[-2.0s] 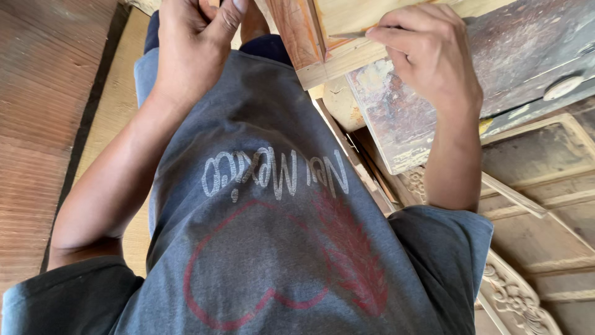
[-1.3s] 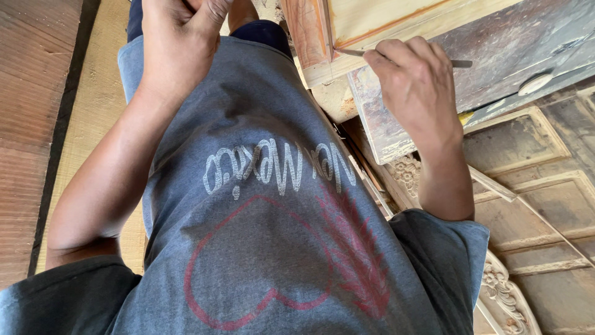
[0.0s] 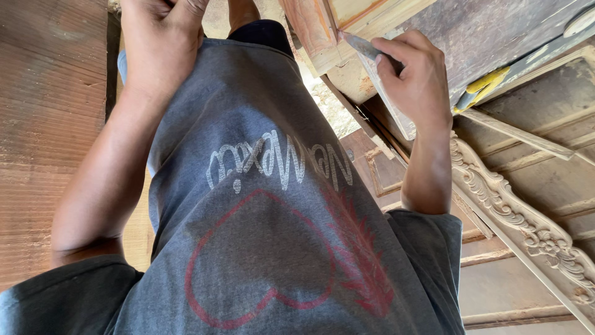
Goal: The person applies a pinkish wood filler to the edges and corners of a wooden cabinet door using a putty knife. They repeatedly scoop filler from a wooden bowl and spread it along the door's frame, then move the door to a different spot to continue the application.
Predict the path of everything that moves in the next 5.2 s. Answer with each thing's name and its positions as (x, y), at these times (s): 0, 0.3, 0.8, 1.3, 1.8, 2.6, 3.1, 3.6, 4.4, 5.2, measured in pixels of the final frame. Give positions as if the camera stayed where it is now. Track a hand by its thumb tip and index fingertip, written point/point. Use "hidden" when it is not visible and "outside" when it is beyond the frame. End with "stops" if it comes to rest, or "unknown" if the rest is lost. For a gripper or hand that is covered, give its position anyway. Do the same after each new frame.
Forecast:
metal putty knife: (379, 55) (379, 47) (388, 57) (383, 64) (379, 64) (360, 28) (368, 20) (394, 38) (383, 61) (379, 19)
left hand: outside/(202, 28) outside/(202, 25) outside/(198, 23) outside/(199, 22) outside/(201, 23) outside/(201, 20) outside/(194, 21) outside/(191, 15) outside/(204, 18) (238, 1)/(217, 42)
right hand: (383, 60)/(377, 40) (395, 54)/(384, 45) (383, 58)/(371, 46) (375, 64)/(367, 53) (371, 66)/(368, 56) (388, 24)/(375, 25) (398, 15)/(385, 18) (389, 40)/(373, 39) (376, 68)/(370, 58) (402, 28)/(385, 23)

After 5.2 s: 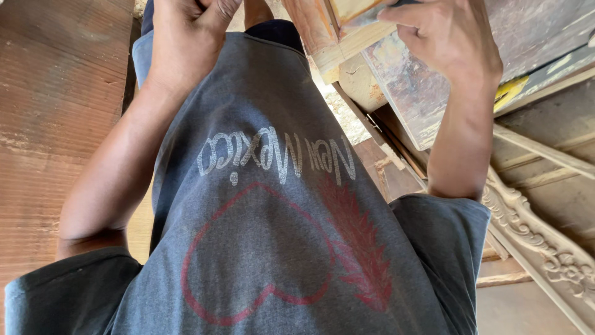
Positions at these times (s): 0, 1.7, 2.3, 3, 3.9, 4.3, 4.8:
metal putty knife: (383, 13) hidden (377, 27) (390, 51) (375, 61) (374, 67) (430, 59)
round wooden paddle bowl with pink filler: hidden (205, 30) (219, 35) (219, 28) (226, 23) (233, 27) (169, 3)
left hand: outside/(218, 30) (236, 30)/(223, 42) (243, 29)/(233, 56) (247, 24)/(233, 52) (254, 26)/(242, 46) (262, 29)/(250, 34) (214, 37)/(200, 29)
right hand: (408, 22)/(389, 16) outside (405, 28)/(387, 20) (377, 58)/(374, 48) (372, 72)/(366, 58) (370, 74)/(365, 60) (427, 69)/(436, 56)

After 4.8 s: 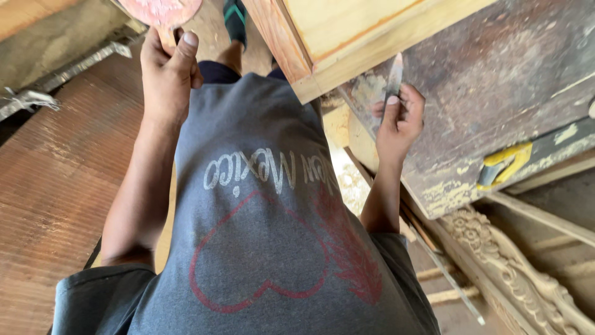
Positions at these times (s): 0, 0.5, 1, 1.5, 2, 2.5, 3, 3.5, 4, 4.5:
metal putty knife: (393, 88) (366, 78) (303, 51) (251, 97) (291, 110) (323, 102) (312, 98) (277, 129) (293, 17) (321, 50)
round wooden paddle bowl with pink filler: (160, 5) outside outside outside outside outside outside outside outside outside
light wooden cabinet door: (353, 23) (353, 23) (353, 23) (353, 23) (353, 23) outside outside outside stops
left hand: (190, 33)/(186, 33) (175, 41)/(171, 48) (109, 7)/(107, 15) outside outside outside outside outside outside (289, 18)/outside
right hand: (392, 97)/(398, 86) (366, 87)/(374, 70) (302, 65)/(307, 52) (246, 107)/(255, 99) (282, 111)/(292, 111) (312, 99)/(313, 98) (298, 90)/(295, 98) (264, 121)/(276, 122) (273, 63)/(293, 41) (300, 80)/(324, 58)

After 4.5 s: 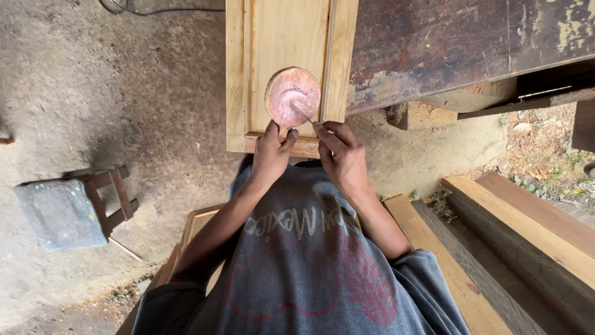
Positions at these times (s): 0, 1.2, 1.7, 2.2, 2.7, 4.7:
metal putty knife: (312, 123) (343, 114) (339, 107) (335, 145) (345, 129) hidden
round wooden paddle bowl with pink filler: (293, 97) (267, 99) (265, 105) (269, 97) (257, 94) (255, 111)
left hand: (296, 131)/(287, 117) (281, 129)/(273, 119) (279, 134)/(274, 122) (281, 131)/(276, 120) (271, 127)/(264, 116) (273, 140)/(266, 132)
right hand: (323, 142)/(316, 123) (350, 128)/(343, 118) (352, 118)/(342, 110) (342, 158)/(335, 144) (352, 138)/(350, 126) unknown

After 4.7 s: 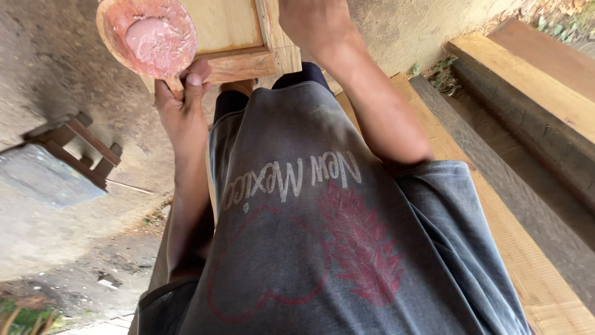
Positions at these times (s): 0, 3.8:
round wooden paddle bowl with pink filler: (147, 33) (196, 117)
left hand: (193, 73)/(181, 60) (234, 127)/(228, 122)

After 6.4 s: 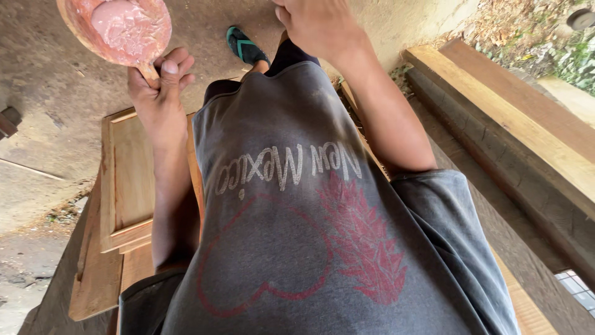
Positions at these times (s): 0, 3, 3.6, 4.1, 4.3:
round wooden paddle bowl with pink filler: (116, 20) outside outside outside outside
left hand: (169, 60)/(156, 51) outside outside outside outside
right hand: (286, 11)/(287, 9) outside outside outside outside

